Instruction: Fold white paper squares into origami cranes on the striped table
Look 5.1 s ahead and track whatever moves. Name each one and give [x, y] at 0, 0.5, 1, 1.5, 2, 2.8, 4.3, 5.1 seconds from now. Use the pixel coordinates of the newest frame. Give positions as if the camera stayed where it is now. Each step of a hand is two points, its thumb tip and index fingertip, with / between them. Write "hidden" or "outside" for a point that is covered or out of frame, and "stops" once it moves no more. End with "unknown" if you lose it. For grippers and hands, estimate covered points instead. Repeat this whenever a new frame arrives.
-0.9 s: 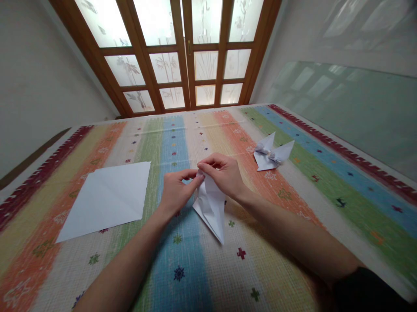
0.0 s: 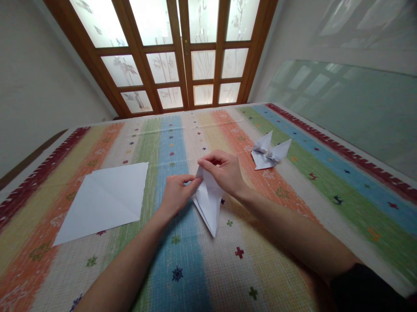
partly folded white paper crane: [208, 198] [208, 195] [206, 192] [204, 192] [204, 191] [200, 191] [204, 181] [205, 174]
left hand: [201, 179]/[205, 182] [201, 182]/[204, 183] [198, 181]/[201, 187] [195, 180]/[199, 183] [194, 177]/[195, 178] [188, 177]/[190, 175] [194, 201]/[196, 193] [191, 195]/[193, 196]
right hand: [198, 160]/[200, 165] [200, 159]/[201, 165] [200, 161]/[200, 167] [201, 162]/[200, 168] [202, 160]/[201, 165] [200, 168]/[200, 172] [204, 196]/[205, 197] [200, 188]/[202, 191]

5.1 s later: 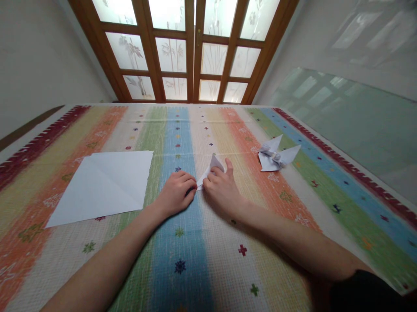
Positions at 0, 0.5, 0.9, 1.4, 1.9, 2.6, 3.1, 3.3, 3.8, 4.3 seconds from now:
partly folded white paper crane: [212, 170] [213, 176] [213, 172] [213, 172] [213, 171] [212, 172] [210, 170] [214, 168] [210, 174] [210, 187]
left hand: [196, 189]/[197, 191] [203, 213]/[206, 190] [205, 212]/[207, 190] [206, 212]/[206, 190] [212, 213]/[205, 193] [223, 209]/[216, 187] [221, 206]/[218, 189] [216, 189]/[218, 180] [203, 165]/[201, 164] [205, 168]/[204, 170]
right hand: [206, 183]/[206, 186] [215, 185]/[216, 171] [215, 174]/[215, 159] [217, 172]/[217, 160] [219, 171]/[216, 163] [215, 175]/[213, 167] [215, 172]/[209, 166] [221, 165]/[216, 162] [215, 170]/[211, 167] [210, 173]/[205, 170]

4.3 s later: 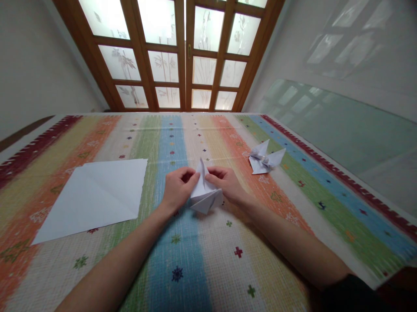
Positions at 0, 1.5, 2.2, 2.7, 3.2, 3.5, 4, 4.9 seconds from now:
partly folded white paper crane: [205, 192] [196, 207] [195, 210] [197, 215] [195, 211] [196, 210] [192, 205] [200, 206]
left hand: [199, 174]/[199, 175] [198, 171]/[198, 179] [201, 174]/[201, 179] [195, 169]/[195, 182] [197, 170]/[197, 177] [196, 170]/[196, 178] [192, 166]/[192, 174] [191, 204]/[193, 189]
right hand: [203, 178]/[199, 175] [199, 183]/[200, 189] [198, 183]/[201, 192] [198, 184]/[198, 193] [196, 186]/[197, 193] [196, 188]/[198, 194] [194, 190]/[199, 197] [205, 194]/[201, 195]

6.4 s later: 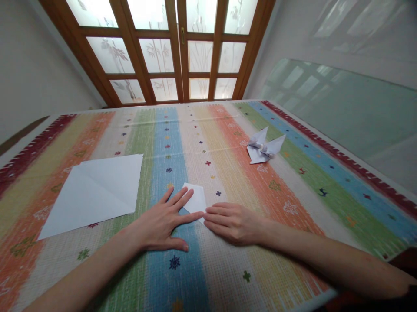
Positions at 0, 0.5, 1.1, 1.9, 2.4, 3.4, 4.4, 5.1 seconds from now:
partly folded white paper crane: [195, 200] [198, 203] [196, 202] [192, 189] [196, 195] [201, 195] [196, 186] [192, 188]
left hand: [188, 251]/[201, 213] [189, 241]/[197, 200] [190, 203]/[190, 193] [177, 190]/[185, 194] [187, 203]/[187, 202] [197, 206]/[192, 184] [193, 199]/[189, 180] [194, 207]/[189, 178]
right hand: [212, 230]/[204, 225] [220, 246]/[207, 238] [198, 198]/[194, 177] [194, 203]/[196, 206] [198, 219]/[197, 210] [220, 216]/[210, 202] [213, 195]/[209, 190] [208, 196]/[203, 192]

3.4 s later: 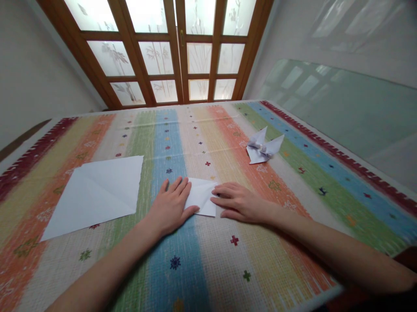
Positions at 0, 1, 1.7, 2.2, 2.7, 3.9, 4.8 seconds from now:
partly folded white paper crane: [201, 196] [197, 187] [193, 189] [192, 189] [192, 188] [187, 185] [186, 182]
left hand: [198, 207]/[192, 185] [194, 199]/[189, 181] [194, 208]/[190, 179] [195, 205]/[190, 179] [195, 209]/[189, 178] [181, 193]/[182, 171] [175, 185]/[182, 176]
right hand: [220, 216]/[211, 203] [213, 195]/[209, 191] [208, 197]/[203, 193] [205, 196]/[200, 190] [200, 187]/[195, 189] [190, 203]/[185, 196] [192, 195]/[186, 186]

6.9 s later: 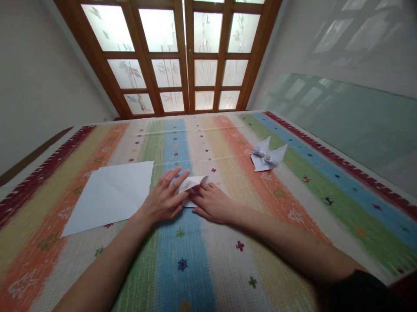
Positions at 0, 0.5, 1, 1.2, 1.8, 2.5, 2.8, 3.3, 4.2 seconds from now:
partly folded white paper crane: [192, 186] [197, 188] [201, 189] [202, 189] [200, 182] [197, 183] [200, 178] [196, 183] [195, 182]
left hand: [181, 200]/[190, 195] [186, 198]/[181, 198] [196, 195]/[190, 194] [196, 196]/[191, 194] [193, 189]/[197, 181] [193, 182]/[196, 158] [190, 176]/[198, 161] [183, 170]/[198, 148] [190, 174]/[188, 174]
right hand: [191, 212]/[190, 198] [205, 213]/[202, 209] [211, 214]/[206, 212] [210, 214]/[205, 210] [199, 217]/[201, 209] [196, 205]/[193, 203] [196, 207]/[192, 203] stops

